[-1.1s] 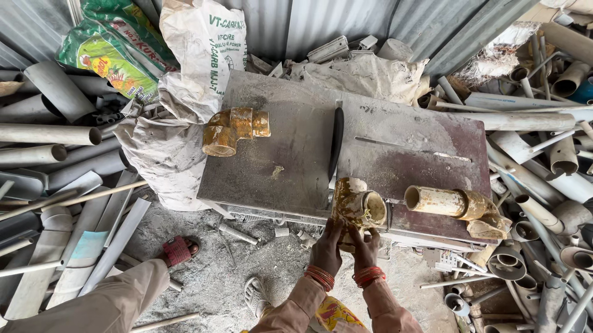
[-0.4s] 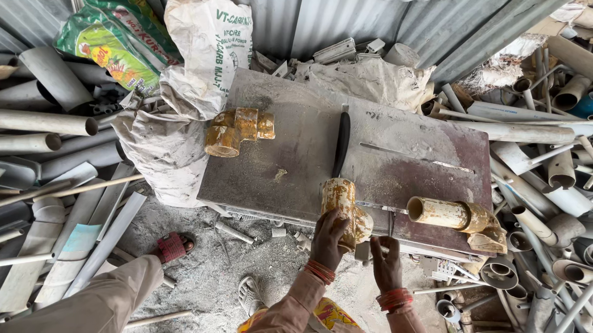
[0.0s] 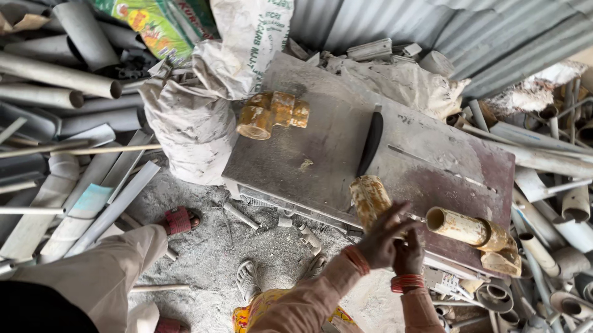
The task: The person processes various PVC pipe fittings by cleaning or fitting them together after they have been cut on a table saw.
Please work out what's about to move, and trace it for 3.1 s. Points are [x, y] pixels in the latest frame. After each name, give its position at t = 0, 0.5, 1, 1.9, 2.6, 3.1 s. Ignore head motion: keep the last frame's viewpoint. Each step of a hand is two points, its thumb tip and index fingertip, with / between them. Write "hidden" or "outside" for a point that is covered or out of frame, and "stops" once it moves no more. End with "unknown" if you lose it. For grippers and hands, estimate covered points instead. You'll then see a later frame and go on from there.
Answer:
yellow-stained white PVC tee fitting: [374, 207] [375, 223] [367, 211] [367, 201] [366, 197] [368, 196]
left hand: [402, 240]/[417, 221] [353, 249]/[354, 226] [347, 245]/[350, 221] [343, 240]/[349, 219] [344, 236]/[351, 214] [347, 232]/[349, 212]
right hand: [395, 231]/[402, 222] [373, 251]/[373, 236] [365, 248]/[367, 230] [356, 216]/[371, 197] [361, 209]/[370, 198] [360, 207]/[371, 197]

